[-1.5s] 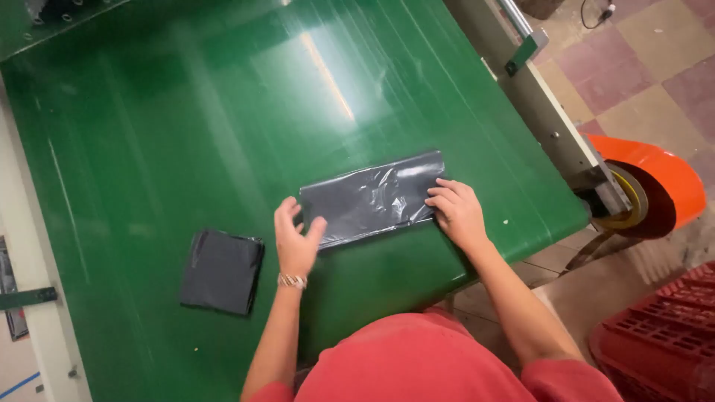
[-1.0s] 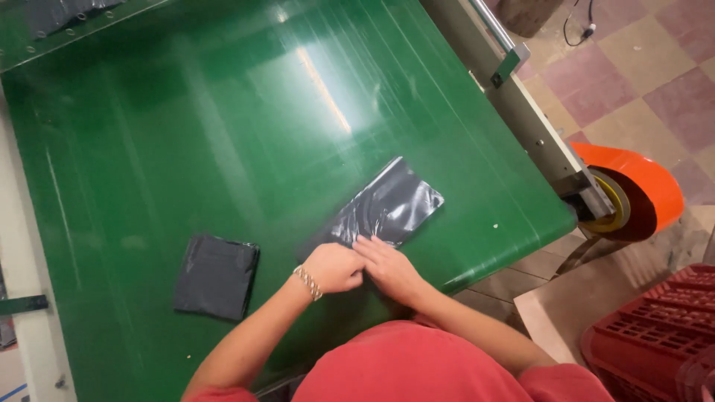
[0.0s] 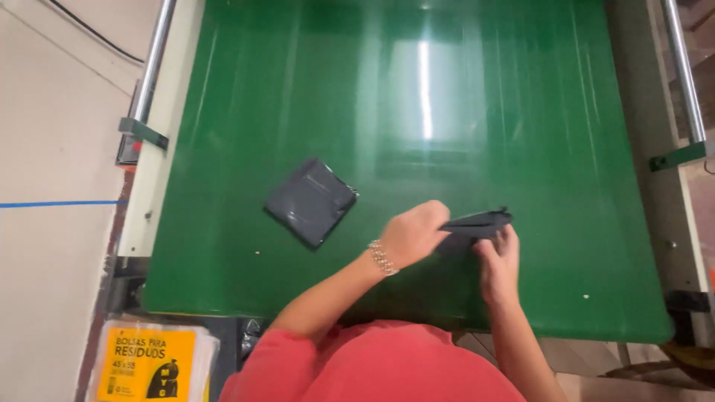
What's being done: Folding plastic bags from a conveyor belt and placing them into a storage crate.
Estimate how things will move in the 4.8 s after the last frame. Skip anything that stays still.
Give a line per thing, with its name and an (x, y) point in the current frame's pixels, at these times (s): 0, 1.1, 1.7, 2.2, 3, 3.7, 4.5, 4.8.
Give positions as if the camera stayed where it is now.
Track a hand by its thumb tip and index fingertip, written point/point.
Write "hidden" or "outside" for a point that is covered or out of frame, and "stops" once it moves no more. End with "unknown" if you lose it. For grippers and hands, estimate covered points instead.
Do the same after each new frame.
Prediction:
black plastic bag: (471, 229) (315, 207) outside outside outside outside hidden hidden
black plastic bag: (312, 202) (310, 213) outside outside hidden hidden hidden hidden
black plastic bag: hidden outside outside outside outside outside outside (257, 187)
left hand: (448, 232)/(444, 218) (305, 188)/(304, 172) outside outside outside outside (291, 332)/(287, 307) (308, 311)/(296, 259)
right hand: (476, 238)/(498, 219) (324, 207)/(353, 167) outside outside outside outside (354, 310)/(351, 302) (337, 263)/(352, 256)

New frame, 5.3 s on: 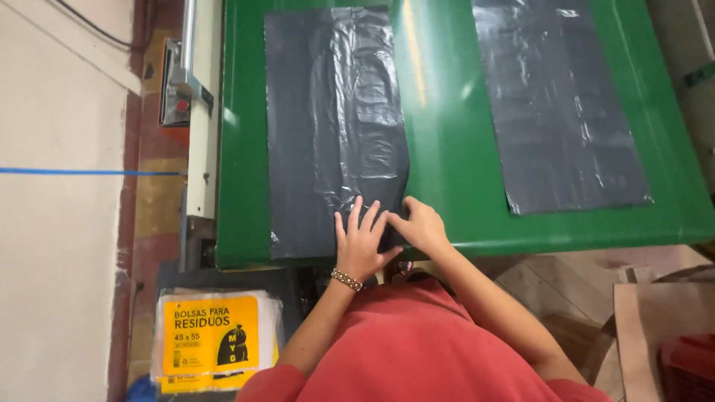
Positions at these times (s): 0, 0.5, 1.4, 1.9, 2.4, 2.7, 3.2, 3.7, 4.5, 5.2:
black plastic bag: (335, 132) (362, 121) (346, 111) (342, 112) (343, 108) (340, 136) (340, 143) (343, 150) (362, 188) (373, 178)
left hand: (402, 250)/(386, 214) (293, 263)/(305, 237) (286, 89)/(273, 85) (283, 81)/(270, 77) (274, 89)/(311, 99) (244, 116)/(286, 119) (282, 148)/(264, 122) (330, 176)/(313, 135) (341, 140)/(348, 182) (356, 161)/(343, 151)
right hand: (385, 217)/(403, 219) (419, 228)/(412, 214) (392, 83)/(401, 84) (384, 65)/(394, 45) (373, 72)/(371, 52) (394, 157)/(386, 148) (379, 185)/(383, 171) (356, 166)/(377, 126) (376, 223)/(358, 208) (545, 186)/(545, 175)

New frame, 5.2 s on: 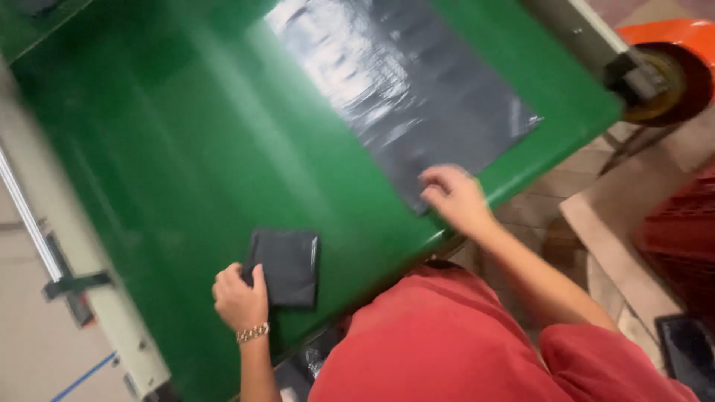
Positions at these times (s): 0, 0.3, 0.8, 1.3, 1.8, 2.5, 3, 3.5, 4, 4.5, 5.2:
black plastic bag: (402, 89) (393, 90) (397, 87) (414, 117) (404, 141) (403, 138) (406, 158) (409, 159) (427, 166) (440, 159) (457, 157)
left hand: (257, 267)/(238, 268) (429, 213)/(413, 182) (492, 197)/(462, 164) (421, 231)/(415, 229) (336, 112)/(328, 113) (374, 121)/(358, 118) (313, 159)/(347, 147) (381, 199)/(363, 181) (418, 220)/(412, 219) (413, 134)/(410, 148) (427, 173)/(418, 177)
right hand: (429, 191)/(424, 180) (511, 124)/(555, 104) (505, 115)/(518, 84) (566, 150)/(525, 136) (437, 64)/(441, 51) (413, 71)/(417, 53) (464, 131)/(459, 129) (479, 148)/(469, 147) (431, 221)/(416, 206) (473, 173)/(467, 172) (465, 185)/(476, 154)

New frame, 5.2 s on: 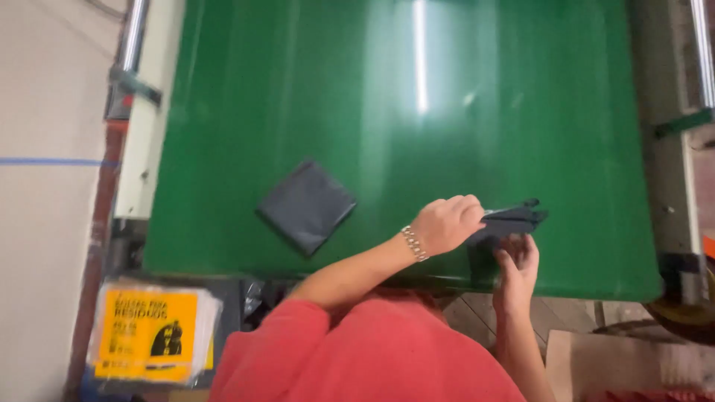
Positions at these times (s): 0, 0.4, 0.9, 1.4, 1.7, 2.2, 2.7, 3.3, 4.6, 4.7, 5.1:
black plastic bag: (306, 208) (315, 220) (329, 239) (347, 263) outside outside outside hidden hidden hidden hidden
black plastic bag: (503, 227) (313, 197) (313, 201) (351, 269) outside outside outside outside outside hidden hidden
left hand: (484, 220)/(474, 217) (292, 180)/(280, 176) (313, 187)/(292, 171) (337, 251)/(338, 246) (466, 384)/(471, 383) outside outside outside (409, 355)/(426, 336) (389, 330)/(401, 311) (323, 265)/(329, 241)
right hand: (496, 252)/(523, 235) (341, 214)/(353, 201) (332, 216)/(347, 207) (358, 266)/(378, 214) outside/(490, 391) outside outside outside (469, 358)/(466, 353) (447, 327)/(445, 323) (382, 236)/(383, 230)

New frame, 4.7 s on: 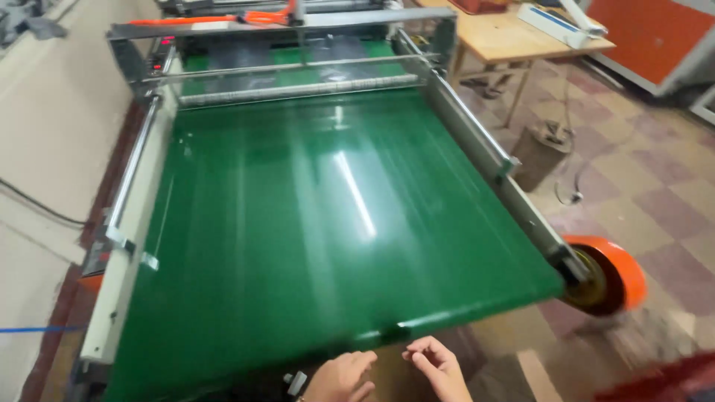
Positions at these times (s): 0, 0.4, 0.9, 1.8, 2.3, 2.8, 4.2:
black plastic bag: (238, 65) (238, 65) (238, 65) (225, 238) (225, 236) (221, 243) (229, 229)
left hand: (370, 386)/(374, 359) (294, 335)/(295, 312) (260, 340)/(257, 315) (296, 341)/(281, 321) (278, 332)/(262, 308) (175, 369)/(178, 361) (192, 293)/(184, 288)
right hand: (414, 354)/(412, 352) (338, 296)/(338, 292) (312, 257)/(316, 249) (307, 295)/(305, 288) (276, 298)/(276, 296) (294, 318)/(289, 316) (301, 266)/(306, 245)

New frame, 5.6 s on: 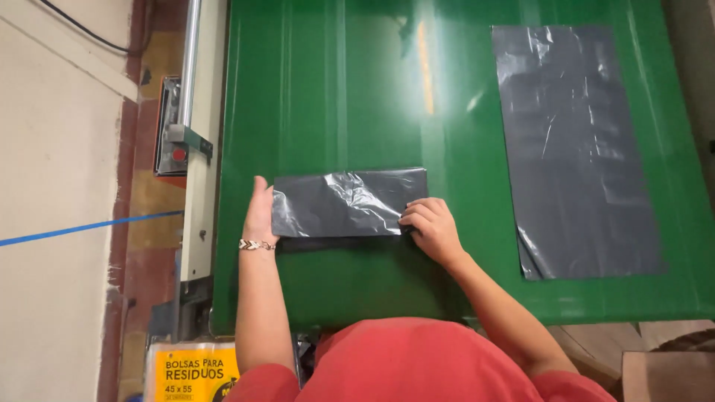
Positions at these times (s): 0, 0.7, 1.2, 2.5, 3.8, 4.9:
black plastic bag: (350, 205) (352, 213) (360, 224) (375, 226) stops
black plastic bag: (572, 152) (572, 152) (572, 152) (557, 155) (513, 233) (513, 259)
left hand: (257, 180)/(290, 181) (351, 238)/(329, 200) (331, 275)/(326, 271) (571, 316)/(566, 268) (489, 175)/(475, 174) (449, 242)/(445, 229)
right hand: (411, 225)/(401, 222) (361, 225)/(369, 184) (344, 282)/(334, 256) (635, 253)/(641, 256) (591, 180)/(607, 159) (616, 297)/(615, 291)

